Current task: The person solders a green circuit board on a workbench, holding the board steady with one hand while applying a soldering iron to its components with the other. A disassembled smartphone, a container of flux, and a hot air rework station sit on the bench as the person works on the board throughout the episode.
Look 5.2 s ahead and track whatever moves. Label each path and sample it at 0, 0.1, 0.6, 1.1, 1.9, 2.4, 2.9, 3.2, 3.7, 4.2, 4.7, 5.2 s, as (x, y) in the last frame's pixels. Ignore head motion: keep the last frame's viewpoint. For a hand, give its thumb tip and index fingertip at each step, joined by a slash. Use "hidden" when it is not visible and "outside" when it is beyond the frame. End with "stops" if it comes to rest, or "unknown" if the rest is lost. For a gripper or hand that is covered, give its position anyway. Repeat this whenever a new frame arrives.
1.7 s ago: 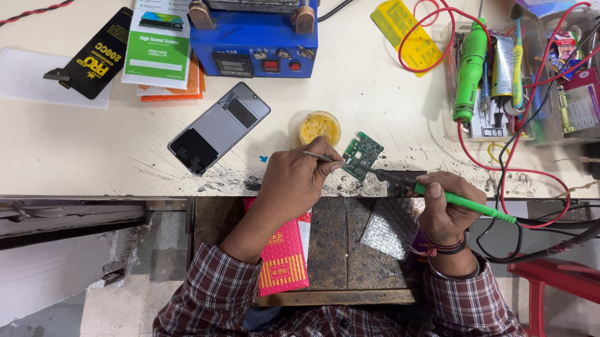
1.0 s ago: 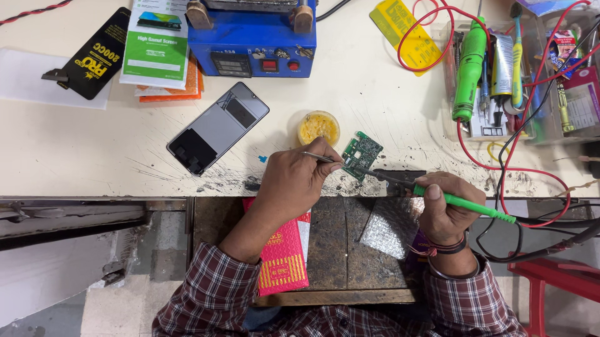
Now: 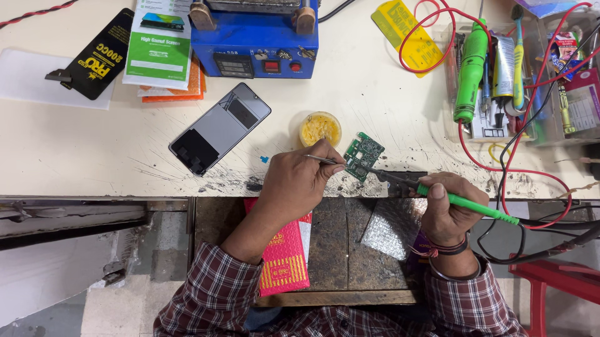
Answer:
green-handled soldering iron: (440, 195) (441, 195) (440, 196) (439, 196) (436, 192) (430, 181) (420, 178) (417, 179) (422, 182) (427, 192) (431, 195) (430, 196)
metal tweezers: (325, 160) (326, 160) (326, 160) (325, 160) (325, 155) (327, 147) (318, 146) (315, 148) (321, 152) (318, 160) stops
left hand: (341, 165)/(334, 160) (342, 165)/(333, 160) (340, 164)/(333, 160) (341, 166)/(334, 160) (342, 161)/(333, 157) (345, 153)/(335, 151) (339, 151)/(329, 152) (336, 152)/(327, 152) (340, 154)/(331, 155) (338, 163)/(330, 161) stops
right hand: (439, 184)/(429, 182) (442, 183)/(431, 181) (442, 185)/(431, 183) (440, 185)/(430, 183) (433, 183)/(423, 181) (429, 169)/(418, 169) (417, 167)/(407, 167) (414, 168)/(403, 167) (418, 171)/(409, 172) (424, 179)/(415, 179) (426, 183)/(417, 183) (426, 185)/(417, 183)

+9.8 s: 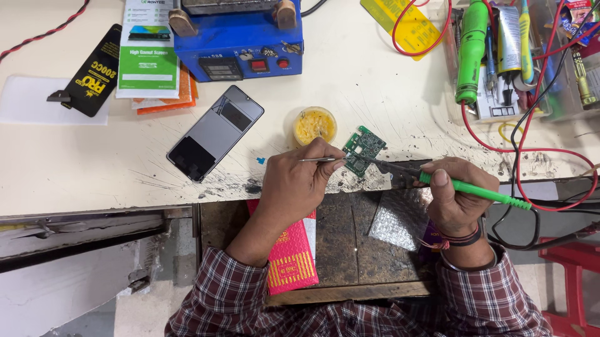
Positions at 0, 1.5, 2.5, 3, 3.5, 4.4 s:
green-handled soldering iron: (444, 183) (444, 183) (442, 189) (437, 194) (447, 194) (444, 191)
right hand: (442, 171)/(433, 170) (443, 170)/(433, 171) (438, 177)/(434, 175) (430, 180)/(427, 176) (443, 183)/(437, 176) (439, 177)/(435, 175)

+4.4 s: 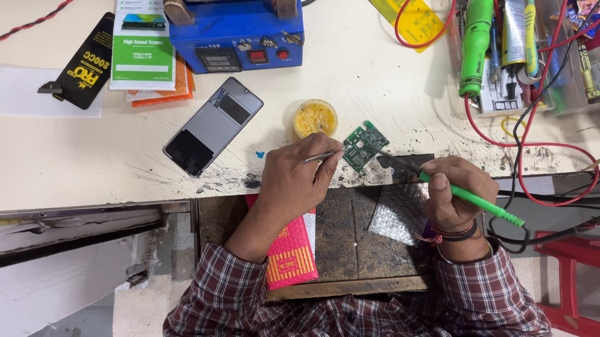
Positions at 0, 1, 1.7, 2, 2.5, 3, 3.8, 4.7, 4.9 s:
green-handled soldering iron: (444, 186) (444, 188) (440, 193) (438, 195) (437, 196) (441, 191) (449, 186) (437, 187) (438, 186)
right hand: (440, 172)/(435, 169) (438, 178)/(431, 171) (433, 185)/(429, 181) (431, 185)/(428, 181) (429, 186)/(426, 182) (436, 182)/(430, 179) (446, 176)/(438, 169) (432, 179)/(426, 172) (434, 176)/(429, 171)

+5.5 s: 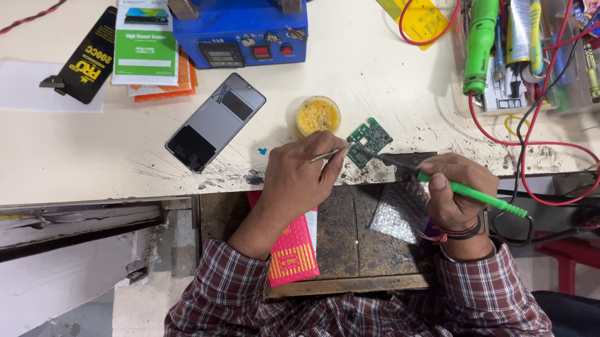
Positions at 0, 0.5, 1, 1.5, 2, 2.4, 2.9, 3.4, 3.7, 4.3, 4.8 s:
green-handled soldering iron: (441, 183) (447, 180) (448, 181) (440, 177) (439, 165) (436, 161) (442, 161) (444, 165) stops
metal tweezers: (329, 154) (330, 153) (329, 154) (327, 150) (331, 139) (331, 137) (331, 136) (330, 140) (329, 142) stops
left hand: (345, 151)/(337, 148) (344, 151)/(338, 149) (345, 151)/(338, 148) (344, 147)/(337, 145) (345, 140)/(337, 140) (345, 139)/(336, 136) (346, 139)/(336, 137) (346, 141)/(337, 139) stops
right hand: (437, 173)/(431, 167) (447, 167)/(438, 165) (445, 168)/(439, 168) (438, 164)/(430, 165) (436, 151)/(427, 151) (434, 147)/(424, 149) (440, 147)/(428, 148) (443, 153)/(431, 155) (444, 152)/(430, 153) (446, 155)/(432, 157) (446, 157)/(432, 159)

